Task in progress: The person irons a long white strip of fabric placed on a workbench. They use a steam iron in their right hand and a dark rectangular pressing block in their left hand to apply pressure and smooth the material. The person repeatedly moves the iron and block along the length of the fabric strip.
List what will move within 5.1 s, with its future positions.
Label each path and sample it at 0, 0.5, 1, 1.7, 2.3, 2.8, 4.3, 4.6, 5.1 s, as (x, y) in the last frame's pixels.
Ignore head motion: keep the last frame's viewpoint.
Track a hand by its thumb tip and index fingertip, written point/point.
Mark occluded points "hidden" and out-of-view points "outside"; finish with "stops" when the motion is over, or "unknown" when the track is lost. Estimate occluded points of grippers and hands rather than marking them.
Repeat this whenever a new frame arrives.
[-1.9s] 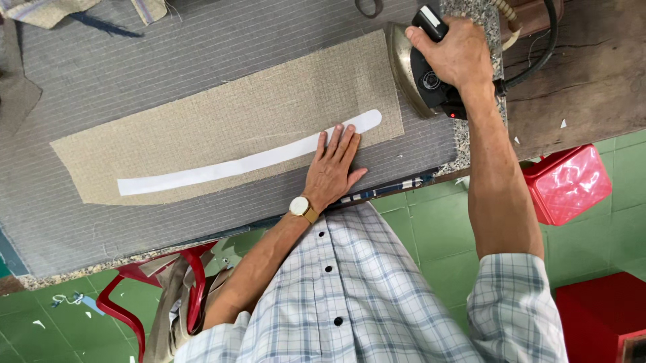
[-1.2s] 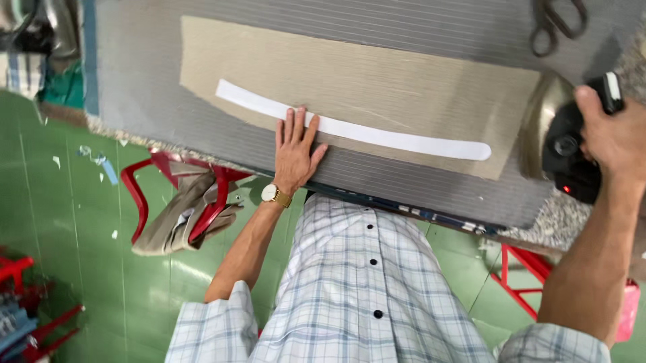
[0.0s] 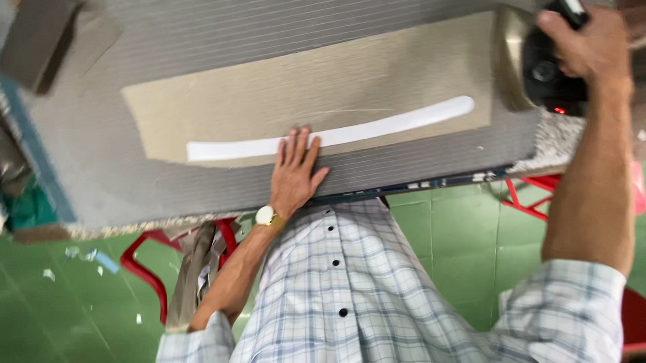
steam iron with black handle: (543, 63) (544, 61) (555, 61) (556, 60) (551, 63) (549, 64) (547, 64) (550, 62) (554, 63)
left hand: (329, 168)/(319, 137) (388, 165)/(378, 133) (410, 155)/(401, 124) (411, 164)/(399, 134) (411, 164)/(398, 136) (408, 164)/(394, 137) (409, 164)/(396, 136) stops
right hand: (544, 15)/(563, 37) (545, 9)/(558, 5) (548, 8)/(566, 38) (558, 6)/(564, 39) stops

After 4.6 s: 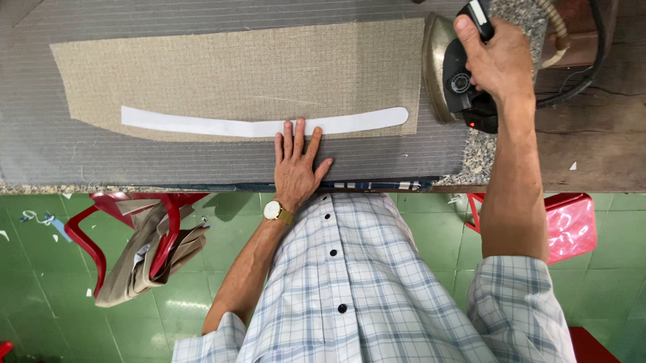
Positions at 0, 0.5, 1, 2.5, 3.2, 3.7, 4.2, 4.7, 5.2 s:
steam iron with black handle: (459, 72) (461, 72) (461, 72) (461, 78) (458, 75) (460, 73) (460, 75) (425, 116) (425, 112)
right hand: (459, 15)/(475, 48) (458, 16)/(471, 48) (459, 15)/(474, 48) (462, 17)/(471, 41) (458, 17)/(468, 45) (459, 17)/(471, 47) (444, 34)/(466, 53) (386, 134)/(406, 112) (394, 137)/(417, 125)

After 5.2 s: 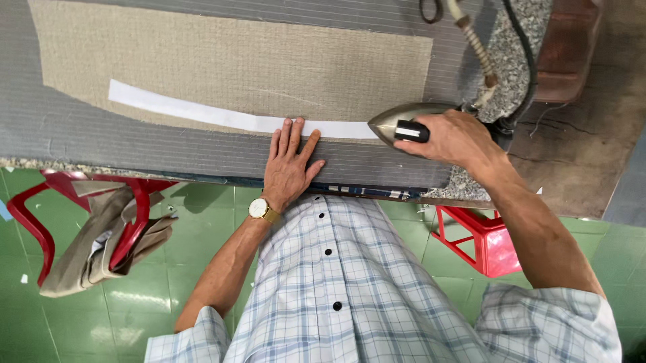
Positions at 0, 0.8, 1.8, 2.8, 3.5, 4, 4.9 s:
steam iron with black handle: (429, 127) (375, 121) (429, 126) (315, 113) (312, 111) (422, 121) (275, 112)
left hand: (326, 161)/(320, 131) (280, 150)/(268, 125) (273, 149)/(264, 123) (236, 148)/(219, 115) (224, 139)/(212, 113) (226, 142)/(211, 113) (214, 145)/(199, 112)
right hand: (398, 148)/(419, 138) (329, 150)/(351, 133) (394, 145)/(415, 139) (268, 143)/(295, 132) (261, 142)/(288, 130) (389, 145)/(411, 139) (215, 139)/(246, 129)

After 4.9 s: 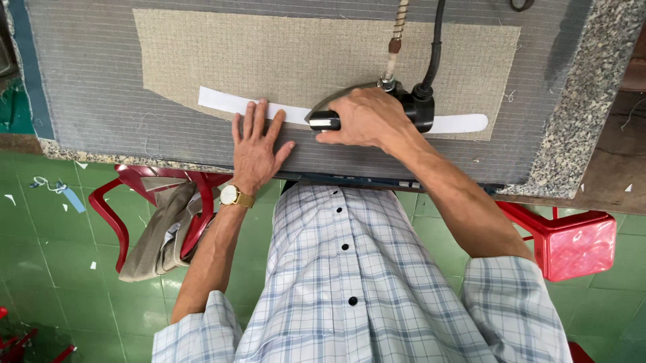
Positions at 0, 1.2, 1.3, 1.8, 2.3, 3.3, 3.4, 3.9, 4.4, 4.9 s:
steam iron with black handle: (369, 109) (444, 116) (473, 115) (513, 120) (417, 113) (355, 110) (377, 114) (520, 118) (458, 119) (320, 111)
left hand: (296, 143)/(284, 112) (279, 132)/(270, 112) (279, 132)/(269, 112) (277, 133)/(268, 113) (271, 132)/(267, 113) (259, 127)/(267, 112) (260, 127)/(267, 112) (262, 125)/(268, 111) (261, 129)/(267, 112) (255, 134)/(253, 111)
right hand: (313, 137)/(337, 127) (395, 156)/(421, 145) (424, 153)/(448, 141) (477, 135)/(511, 136) (373, 144)/(397, 134) (304, 140)/(326, 130) (324, 146)/(347, 136) (472, 140)/(495, 141) (416, 146)/(436, 136) (274, 135)/(298, 125)

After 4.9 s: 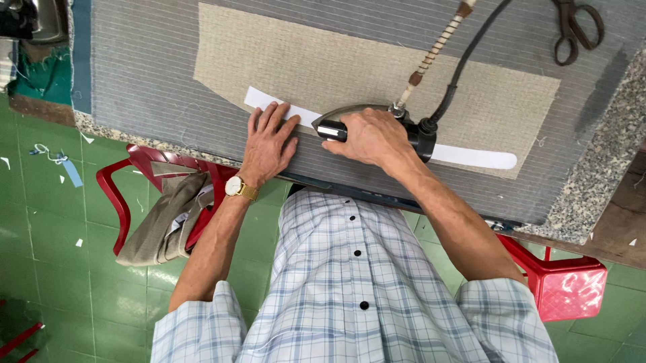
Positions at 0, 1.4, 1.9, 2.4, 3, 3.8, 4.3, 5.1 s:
steam iron with black handle: (373, 129) (378, 127) (415, 143) (549, 176) (453, 155) (332, 125) (315, 115) (266, 90)
left hand: (297, 140)/(300, 118) (274, 125)/(269, 105) (279, 120)/(271, 109) (285, 123)/(274, 112) (275, 134)/(273, 112) (254, 131)/(255, 103) (258, 135)/(254, 105) (184, 98)/(170, 76)
right hand: (326, 145)/(348, 139) (323, 144)/(342, 132) (363, 162)/(377, 153) (514, 176)/(536, 182) (404, 167)/(421, 159) (283, 134)/(306, 124) (266, 125)/(289, 116) (217, 103)/(242, 98)

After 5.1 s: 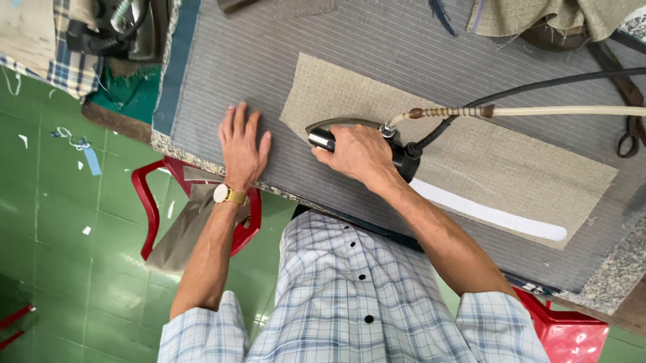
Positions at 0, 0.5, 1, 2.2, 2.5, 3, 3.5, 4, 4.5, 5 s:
steam iron with black handle: (363, 145) (350, 134) (352, 135) (574, 251) (598, 261) (526, 233) (397, 173) (349, 148) (352, 147) (393, 176)
dark rectangular pressing block: (236, 4) outside (283, 51) (285, 77) stops
left hand: (269, 133)/(259, 111) (263, 7)/outside (276, 96)/(249, 49) (369, 191)/(368, 160) (371, 192)/(369, 161) (366, 188)/(364, 159) (284, 149)/(276, 144) (267, 149)/(268, 148) (285, 166)/(273, 157) (287, 161)/(271, 144)
right hand: (317, 152)/(336, 147) (297, 143)/(323, 135) (300, 143)/(319, 137) (542, 248)/(544, 240) (574, 256)/(594, 267) (491, 228)/(496, 211) (344, 179)/(366, 175) (295, 158)/(317, 137) (297, 155)/(318, 138) (347, 192)/(361, 176)

